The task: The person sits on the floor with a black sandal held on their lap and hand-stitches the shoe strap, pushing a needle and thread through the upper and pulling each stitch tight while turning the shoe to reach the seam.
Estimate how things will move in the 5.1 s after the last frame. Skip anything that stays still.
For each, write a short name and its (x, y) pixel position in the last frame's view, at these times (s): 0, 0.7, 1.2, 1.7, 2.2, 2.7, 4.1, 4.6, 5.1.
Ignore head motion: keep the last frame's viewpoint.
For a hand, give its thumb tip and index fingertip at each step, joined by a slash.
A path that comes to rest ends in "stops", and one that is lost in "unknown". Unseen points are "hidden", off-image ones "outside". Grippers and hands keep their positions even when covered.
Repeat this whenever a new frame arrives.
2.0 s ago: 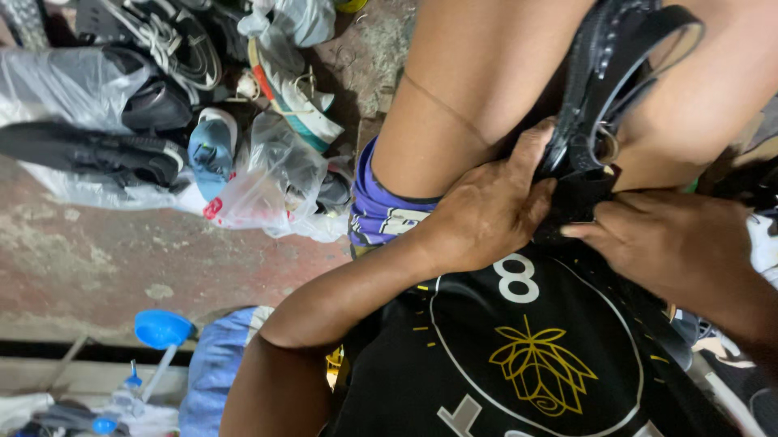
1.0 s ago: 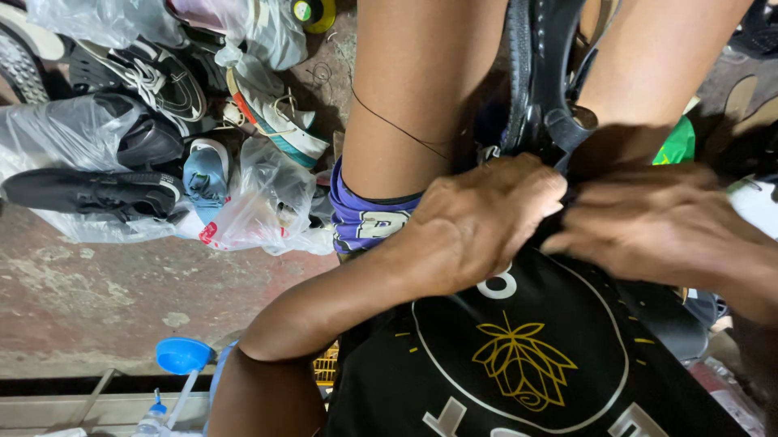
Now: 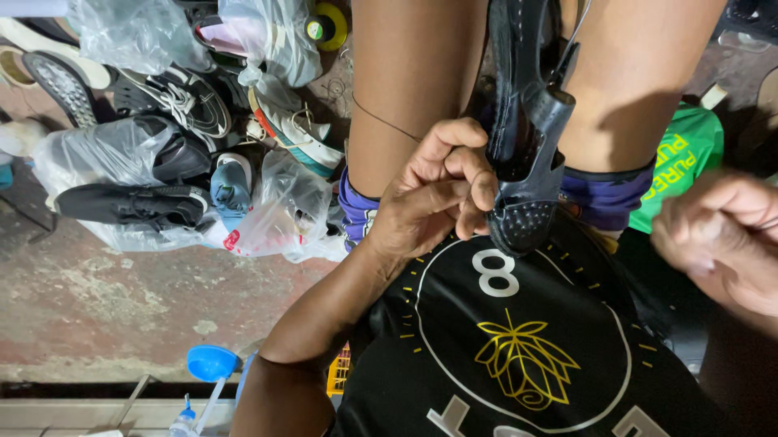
black sandal: (528, 119) (526, 124) (533, 126) (529, 116) (532, 117) (527, 100) (511, 106) (521, 96) (516, 94)
stitching awl needle: hidden hidden hidden (560, 272) hidden hidden (559, 219) (568, 216) (568, 219)
black thread: (395, 130) (394, 130) (393, 128) (391, 128) (400, 136) (405, 141) (384, 150) (371, 149) (368, 154)
left hand: (466, 186)/(477, 140) (463, 184)/(473, 147) (477, 183)/(490, 139) (491, 188)/(507, 140) (494, 191)/(516, 162) (552, 252)/(568, 158) (465, 215)/(447, 214) (438, 201)/(395, 231) (470, 215)/(451, 152)
right hand: (691, 223)/(674, 224) (683, 227)/(673, 231) (559, 211)/(557, 202) (549, 220)/(540, 198) (599, 244)/(599, 236) (550, 238)/(551, 211) (499, 242)/(527, 182) (506, 234)/(527, 180) (523, 255)/(553, 156)

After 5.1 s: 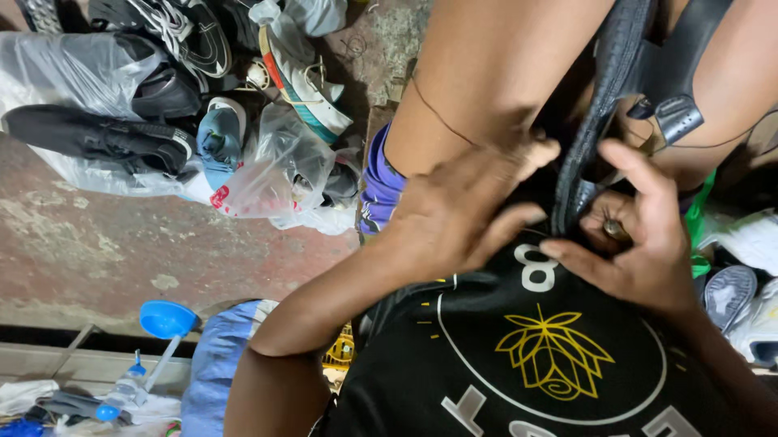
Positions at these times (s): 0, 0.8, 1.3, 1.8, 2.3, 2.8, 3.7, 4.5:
black sandal: (617, 91) (614, 119) (614, 119) (614, 119) (597, 120) (601, 113) (598, 102) (600, 103)
stitching awl needle: (611, 226) (642, 215) (635, 176) hidden hidden hidden hidden hidden
black thread: (447, 126) (461, 130) (462, 126) (464, 129) (451, 130) (446, 123) (426, 126) (469, 95)
left hand: (536, 208)/(540, 141) (526, 187)/(511, 190) (519, 191)/(511, 198) (524, 209)/(527, 180) (524, 218)/(527, 174) (539, 226)/(488, 198) (545, 234)/(480, 197) (576, 234)/(555, 121)
right hand: (556, 254)/(609, 161) (606, 224)/(614, 213) (622, 187)/(629, 151) (686, 233)/(688, 200) (626, 236)/(620, 236) (667, 228)/(643, 245) (643, 207)/(637, 234) (627, 194)/(616, 175)

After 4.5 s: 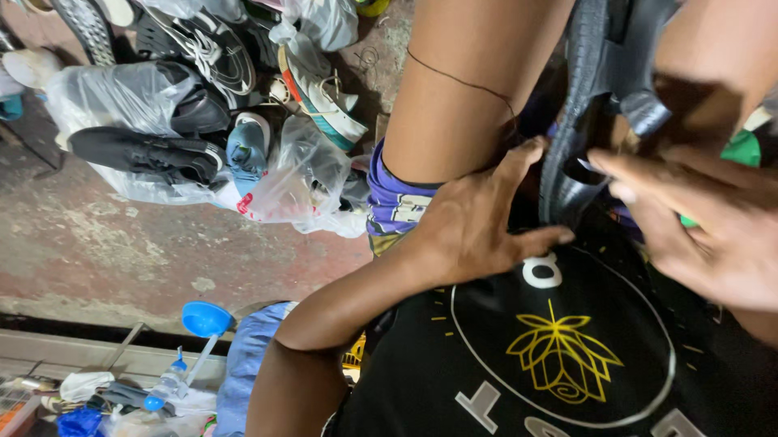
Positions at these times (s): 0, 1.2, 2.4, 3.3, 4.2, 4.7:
black sandal: (596, 97) (631, 125) (694, 136) (668, 119) (637, 189) (582, 224)
left hand: (574, 230)/(542, 118) (541, 225)/(556, 179) (565, 261)/(602, 174) (601, 222)/(567, 190) (555, 274)/(565, 231) (551, 271)/(557, 226)
right hand: (630, 189)/(619, 169) (609, 278)/(565, 226) (668, 252)/(645, 217) (634, 262)/(615, 225) (623, 337)/(591, 266) (628, 364)/(596, 304)

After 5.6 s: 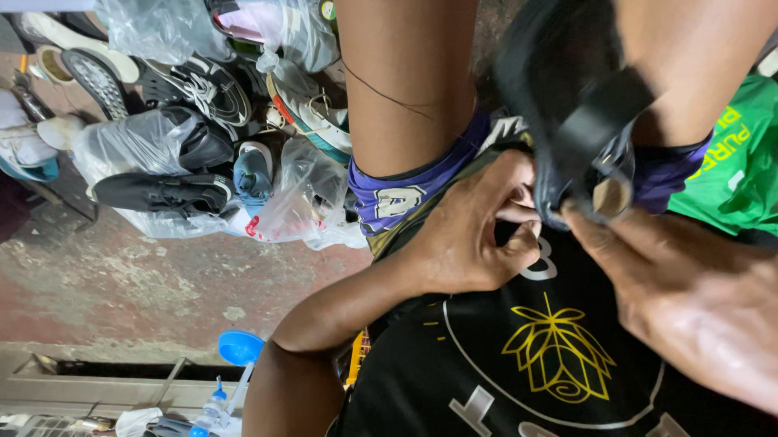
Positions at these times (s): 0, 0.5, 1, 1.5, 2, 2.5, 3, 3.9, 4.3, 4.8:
black sandal: (574, 109) (605, 81) (604, 89) (608, 75) (594, 68) (600, 72) (600, 66) (599, 64) (596, 56) (607, 45)
black thread: (391, 100) (391, 100) (391, 100) (391, 100) (391, 100) (391, 100) (391, 100) (391, 100) (391, 100) (373, 100)
left hand: (535, 231)/(543, 182) (552, 226)/(540, 171) (568, 233)/(553, 167) (562, 229)/(541, 176) (544, 222)/(537, 147) (550, 213)/(553, 146) (552, 220)/(561, 139) (544, 219)/(572, 152) (547, 210)/(559, 143) (466, 168)/(453, 157)
right hand: (634, 269)/(581, 209) (638, 215)/(586, 184) (652, 199)/(604, 192) (650, 179)/(623, 166) (621, 173)/(608, 165) (608, 174)/(600, 170) (618, 174)/(607, 167) (605, 183)/(605, 178) (598, 181)/(600, 178) (605, 150)/(600, 144)

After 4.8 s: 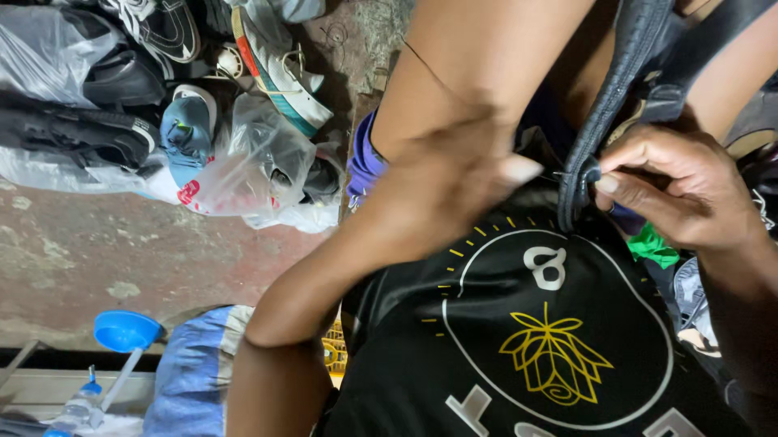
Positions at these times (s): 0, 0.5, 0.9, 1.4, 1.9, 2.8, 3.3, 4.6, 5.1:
black sandal: (635, 85) (625, 87) (623, 90) (620, 93) (615, 96) (634, 85) (622, 77) (645, 67) (649, 69)
stitching awl needle: (562, 174) (558, 174) (553, 175) (552, 178) (552, 181) (629, 186) (588, 185) (617, 201) (620, 183)
black thread: (438, 79) (400, 155) (401, 145) (408, 154) (404, 153) (414, 141) (414, 144) (417, 159) (411, 157)
left hand: (521, 176)/(494, 160) (535, 202)/(535, 162) (527, 158)/(525, 171) (539, 181)/(540, 161) (533, 184)/(527, 167) (605, 161)/(552, 136) (577, 169)/(555, 122) (613, 161)/(611, 147) (608, 151)/(610, 133)
right hand: (607, 180)/(605, 173) (608, 185)/(594, 177) (598, 191)/(595, 178) (597, 190)/(596, 175) (578, 198)/(606, 172) (607, 197)/(655, 158) (633, 202)/(612, 184) (655, 206)/(652, 192) (647, 190)/(634, 174)

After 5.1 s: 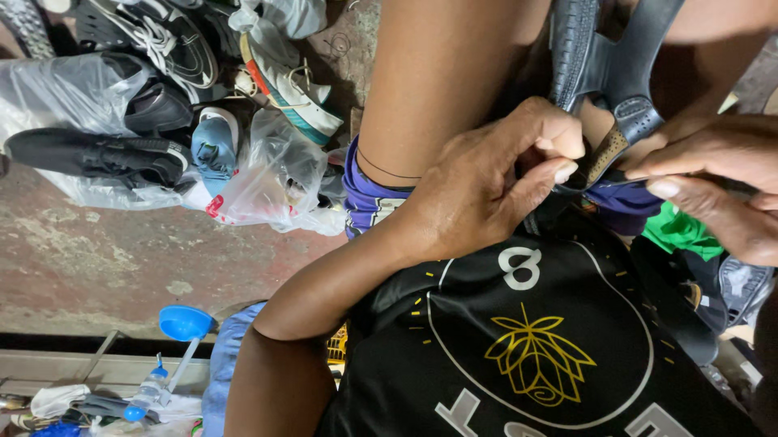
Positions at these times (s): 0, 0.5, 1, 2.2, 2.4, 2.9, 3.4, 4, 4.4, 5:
black sandal: (596, 85) (594, 87) (582, 89) (583, 146) (620, 125) (622, 121) (565, 117) (536, 164) (542, 158) (566, 96)
stitching awl needle: (622, 182) (596, 184) (563, 187) (638, 184) (669, 191) (744, 207) (693, 213) (648, 254) (634, 261) (635, 190)
black thread: (391, 174) (389, 174) (371, 166) (399, 168) (406, 165) (392, 162) (399, 174) hidden hidden (393, 182)
left hand: (564, 168)/(561, 152) (560, 172)/(557, 163) (514, 190)/(514, 169) (575, 189)/(586, 134) (590, 190)/(605, 151) (583, 156)/(610, 147) (571, 198)/(563, 181) (531, 237)/(524, 232) (529, 240)/(508, 232) (568, 192)/(603, 117)
right hand: (651, 188)/(636, 172) (656, 218)/(628, 210) (579, 185)/(577, 166) (631, 234)/(619, 193) (684, 234)/(670, 238) (686, 226)/(658, 224) (648, 248)/(608, 227) (596, 280)/(564, 251) (579, 284)/(557, 259) (573, 201)/(614, 130)

